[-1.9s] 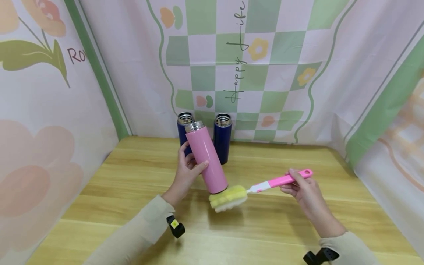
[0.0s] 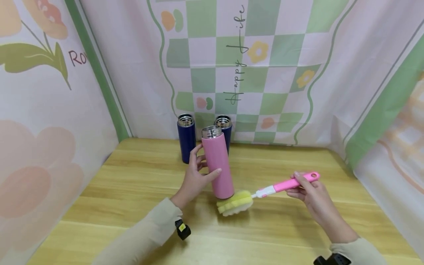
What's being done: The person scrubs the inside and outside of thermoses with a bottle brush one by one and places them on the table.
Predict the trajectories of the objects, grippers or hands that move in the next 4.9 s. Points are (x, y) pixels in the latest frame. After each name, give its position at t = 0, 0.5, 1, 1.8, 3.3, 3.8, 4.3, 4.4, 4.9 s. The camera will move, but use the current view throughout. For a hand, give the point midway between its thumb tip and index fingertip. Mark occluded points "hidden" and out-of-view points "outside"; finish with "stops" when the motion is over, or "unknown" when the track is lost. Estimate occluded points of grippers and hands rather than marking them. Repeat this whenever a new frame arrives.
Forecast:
pink thermos: (218, 163) (228, 162) (240, 157) (253, 146) (257, 143) stops
bottle brush with pink handle and yellow sponge head: (270, 190) (278, 192) (290, 191) (299, 191) (309, 182) (311, 172) (309, 173) (308, 174) (307, 182)
left hand: (221, 156) (231, 155) (247, 154) (260, 143) (264, 142) (263, 144) (262, 152) (260, 153) (252, 159)
right hand: (302, 177) (310, 179) (323, 179) (332, 180) (346, 178) (340, 177) (331, 180) (329, 182) (330, 194)

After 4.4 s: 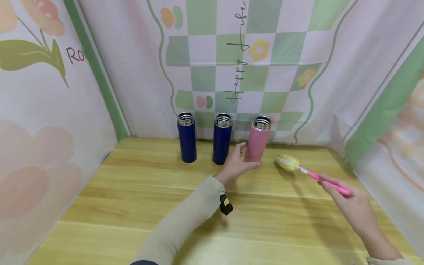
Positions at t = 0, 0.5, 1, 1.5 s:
bottle brush with pink handle and yellow sponge head: (309, 173) (307, 180) (301, 187) (297, 194)
left hand: (261, 152) (253, 158) (245, 165) (236, 176)
right hand: (330, 181) (331, 193) (318, 203) (310, 213)

